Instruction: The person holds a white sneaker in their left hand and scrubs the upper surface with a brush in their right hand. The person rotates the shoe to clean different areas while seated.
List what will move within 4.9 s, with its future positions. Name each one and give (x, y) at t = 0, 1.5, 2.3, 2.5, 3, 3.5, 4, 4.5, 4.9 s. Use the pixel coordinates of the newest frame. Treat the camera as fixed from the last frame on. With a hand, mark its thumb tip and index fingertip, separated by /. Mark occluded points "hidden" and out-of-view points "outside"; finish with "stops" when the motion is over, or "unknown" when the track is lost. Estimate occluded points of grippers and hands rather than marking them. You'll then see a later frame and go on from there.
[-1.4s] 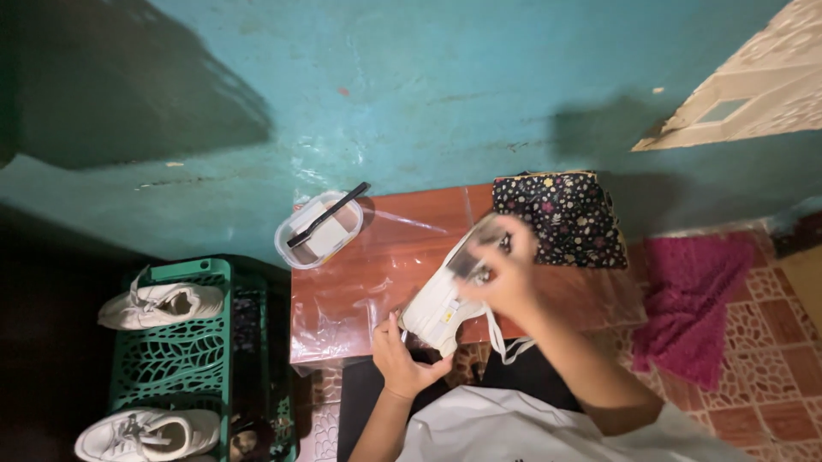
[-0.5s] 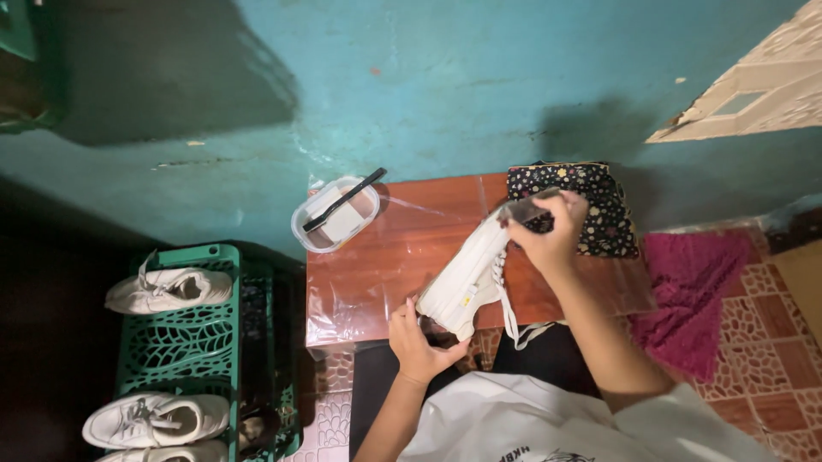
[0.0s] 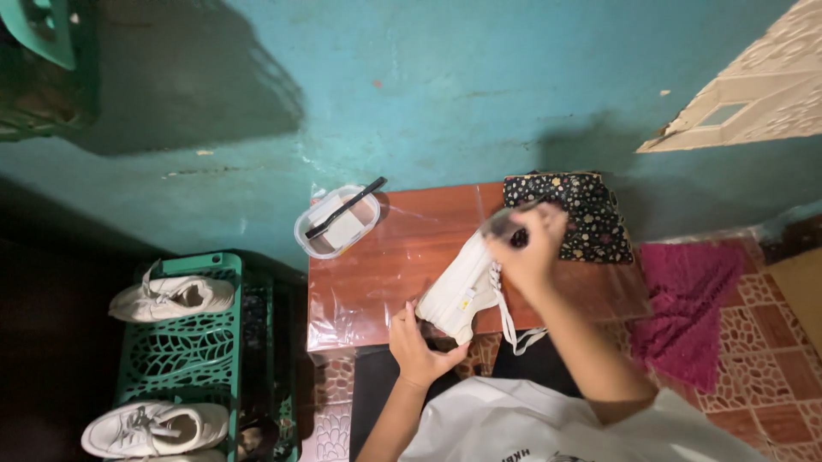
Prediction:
dark-bristled shoe brush: (510, 219) (524, 204) (509, 210) (498, 227) (487, 239) (491, 228) (503, 224) (485, 242) (491, 237)
right hand: (489, 233)/(512, 222) (515, 218)/(526, 200) (492, 226)/(512, 203) (478, 247)/(496, 224) (471, 264)/(481, 233) (474, 251)/(489, 230) (479, 240)/(500, 224) (466, 270)/(478, 238) (477, 253)/(495, 231)

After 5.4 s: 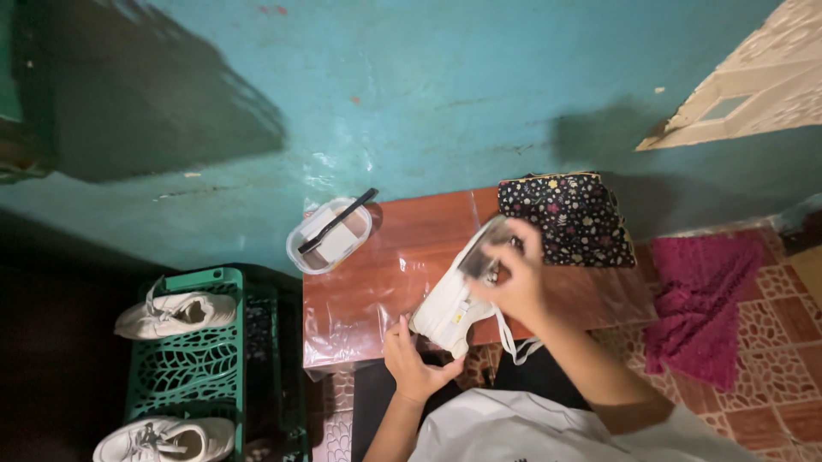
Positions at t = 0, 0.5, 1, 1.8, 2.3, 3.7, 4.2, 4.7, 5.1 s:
dark-bristled shoe brush: (488, 252) (513, 227) (475, 275) (482, 275) (508, 248) (517, 213) (519, 211) (514, 221) (510, 226)
right hand: (468, 276)/(484, 249) (499, 244)/(521, 226) (460, 303)/(477, 277) (470, 305)/(489, 268) (493, 271)/(519, 244) (510, 225)/(518, 206) (514, 222)/(517, 206) (511, 237)/(518, 215) (498, 244)/(514, 217)

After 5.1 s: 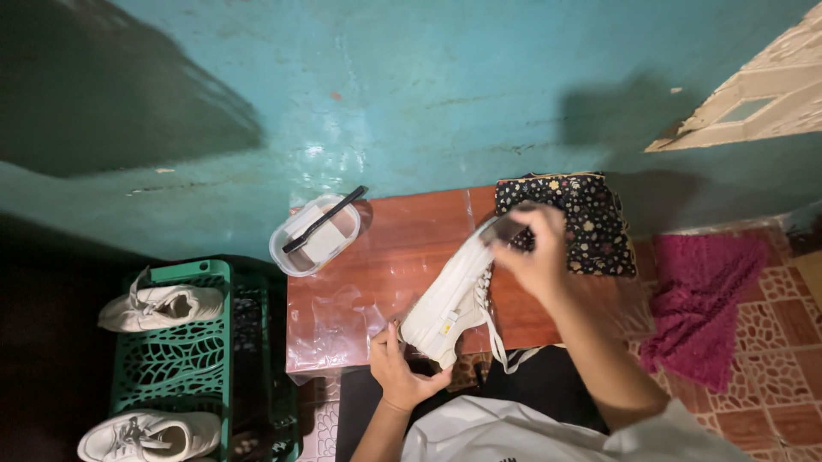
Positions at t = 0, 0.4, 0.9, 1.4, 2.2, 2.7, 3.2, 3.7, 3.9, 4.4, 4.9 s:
dark-bristled shoe brush: (506, 227) (477, 259) (503, 224) (496, 229) (493, 232) (497, 223) (493, 227) (513, 211) (502, 218) (498, 222) (516, 209)
right hand: (493, 245)/(511, 218) (460, 287)/(472, 251) (489, 241)/(511, 213) (480, 249)/(498, 224) (479, 259)/(494, 222) (482, 239)/(500, 214) (480, 242)/(498, 219) (508, 227)/(515, 201) (494, 238)/(505, 209) (493, 246)/(500, 213) (512, 224)/(513, 201)

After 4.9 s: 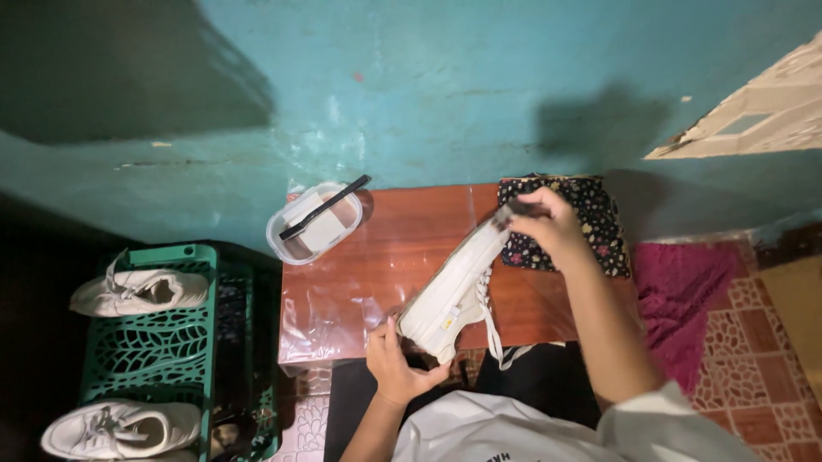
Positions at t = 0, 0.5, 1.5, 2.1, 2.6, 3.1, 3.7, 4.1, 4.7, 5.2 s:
dark-bristled shoe brush: (519, 209) (515, 217) (498, 225) (501, 225) (478, 264) (497, 233) (513, 214) (501, 226) (482, 251) (503, 224)
right hand: (514, 224)/(516, 201) (502, 237)/(518, 210) (485, 242)/(502, 217) (484, 243)/(506, 218) (461, 292)/(479, 257) (478, 248)/(500, 230) (507, 228)/(518, 205) (492, 247)/(505, 217) (466, 280)/(478, 246) (483, 241)/(504, 222)

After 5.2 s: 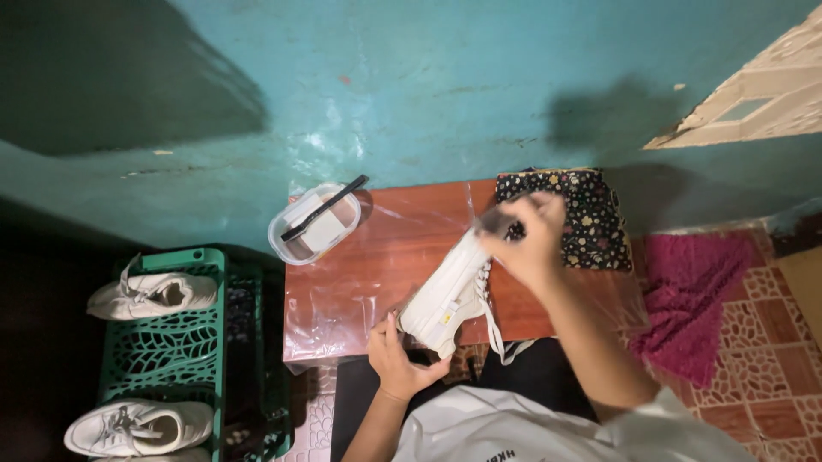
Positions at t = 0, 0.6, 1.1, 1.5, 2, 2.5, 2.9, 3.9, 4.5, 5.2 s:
dark-bristled shoe brush: (502, 217) (505, 219) (504, 213) (504, 208) (505, 209) (488, 228) (502, 209) (517, 203) (523, 194) (501, 214)
right hand: (483, 235)/(503, 215) (491, 234)/(510, 213) (489, 230)/(505, 210) (491, 220)/(504, 205) (491, 225)/(507, 201) (472, 251)/(487, 222) (489, 227)/(503, 206) (507, 220)/(512, 199) (516, 203)/(519, 187) (486, 231)/(499, 206)

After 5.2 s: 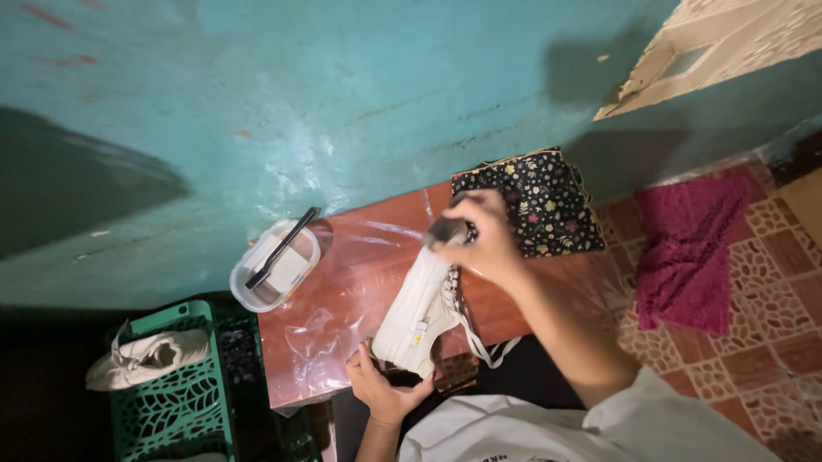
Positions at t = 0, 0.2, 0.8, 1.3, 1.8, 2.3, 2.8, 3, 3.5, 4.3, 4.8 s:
dark-bristled shoe brush: (450, 228) (462, 210) (450, 238) (411, 299) (441, 237) (400, 311) (399, 340) (448, 259) (454, 257) (472, 211) (471, 202)
right hand: (438, 248)/(446, 221) (447, 231)/(459, 207) (439, 258)/(450, 230) (391, 328)/(398, 298) (429, 253)/(440, 230) (383, 337)/(390, 309) (386, 373)/(382, 348) (427, 279)/(447, 255) (439, 279)/(455, 259) (470, 227)/(473, 204) (465, 212)/(468, 203)

